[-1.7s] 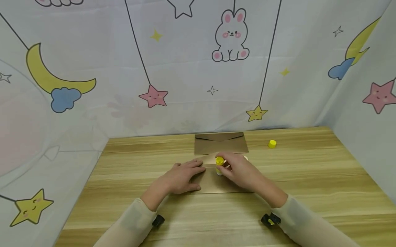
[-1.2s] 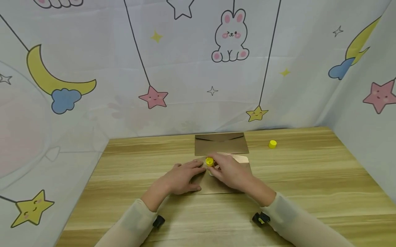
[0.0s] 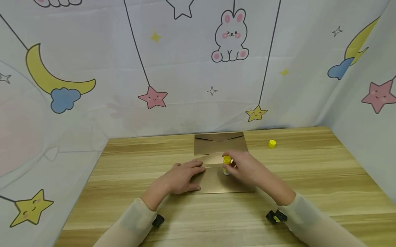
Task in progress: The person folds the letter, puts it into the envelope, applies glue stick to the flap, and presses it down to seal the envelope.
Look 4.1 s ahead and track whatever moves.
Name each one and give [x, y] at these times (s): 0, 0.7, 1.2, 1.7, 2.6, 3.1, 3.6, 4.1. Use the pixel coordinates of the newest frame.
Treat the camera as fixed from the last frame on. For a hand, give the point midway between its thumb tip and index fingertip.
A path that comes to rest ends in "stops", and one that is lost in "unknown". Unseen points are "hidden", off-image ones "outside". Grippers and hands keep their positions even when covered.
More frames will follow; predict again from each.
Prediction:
yellow and white glue stick: [226, 165] [211, 166] [228, 165] [230, 165] [221, 158] [224, 144] [221, 139] [215, 138]
right hand: [219, 161] [204, 162] [220, 161] [221, 161] [217, 154] [227, 143] [225, 140] [219, 142]

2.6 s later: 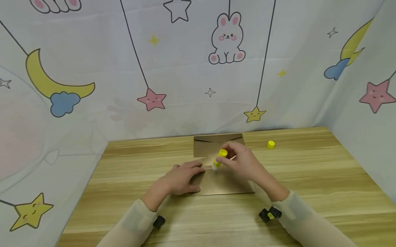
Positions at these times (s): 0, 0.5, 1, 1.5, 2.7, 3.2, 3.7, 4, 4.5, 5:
yellow and white glue stick: [220, 159] [223, 145] [219, 141] [213, 139] stops
left hand: [200, 178] [200, 177] [206, 149] [209, 138] stops
right hand: [215, 155] [225, 144] [224, 141] [217, 143] [215, 148] stops

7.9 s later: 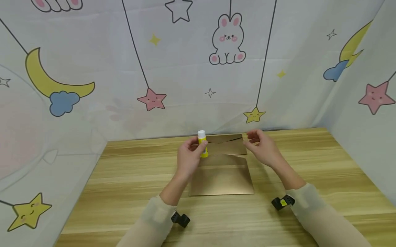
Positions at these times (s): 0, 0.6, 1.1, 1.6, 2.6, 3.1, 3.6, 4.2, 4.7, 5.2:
yellow and white glue stick: [203, 144] [200, 148] [201, 150] [202, 153] [206, 151] [209, 150] stops
yellow glue stick cap: [270, 145] [270, 145] [270, 144] [270, 144] [229, 142] [223, 144] [221, 146] [219, 147] stops
left hand: [202, 139] [200, 147] [201, 151] [201, 153] [206, 151] [208, 150] stops
right hand: [241, 138] [259, 138] [262, 142] [263, 143] [226, 143] [220, 146] [218, 147] stops

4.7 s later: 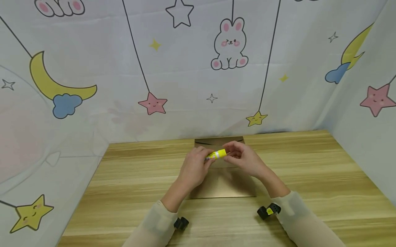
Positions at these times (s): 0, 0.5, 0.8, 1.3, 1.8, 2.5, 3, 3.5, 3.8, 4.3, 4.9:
yellow glue stick cap: [222, 153] [222, 154] [221, 153] [222, 155] [221, 155] [221, 157] [220, 154] [212, 144] [207, 143] [206, 148] [208, 149]
left hand: [211, 156] [212, 157] [211, 156] [212, 158] [212, 158] [213, 160] [212, 157] [206, 150] [204, 149] [209, 153] [211, 153]
right hand: [219, 152] [219, 154] [218, 152] [219, 156] [218, 155] [219, 157] [218, 152] [217, 154] [215, 155] [211, 158] [213, 157]

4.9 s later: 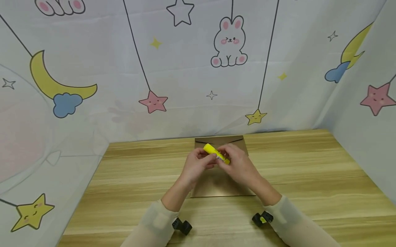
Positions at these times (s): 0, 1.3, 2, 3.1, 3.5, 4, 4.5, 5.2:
yellow and white glue stick: [218, 155] [262, 146] [278, 151] [279, 151] stops
yellow glue stick cap: [208, 148] [253, 142] [270, 146] stops
left hand: [211, 153] [198, 152] [195, 153] [195, 154] [193, 154] [196, 157] [197, 160] [197, 165]
right hand: [213, 156] [256, 146] [273, 150] [272, 148] [253, 147] [234, 154] [230, 158] [234, 162]

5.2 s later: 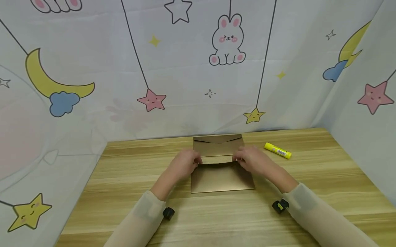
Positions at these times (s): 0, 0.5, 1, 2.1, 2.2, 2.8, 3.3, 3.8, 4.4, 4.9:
left hand: [196, 163] [196, 168] [197, 171] [197, 172] [197, 172] [197, 172] [210, 173] [226, 173] [204, 175] [196, 180]
right hand: [233, 160] [233, 167] [227, 171] [213, 173] [216, 174] [237, 168] [237, 168] [237, 169] [235, 175] [236, 177]

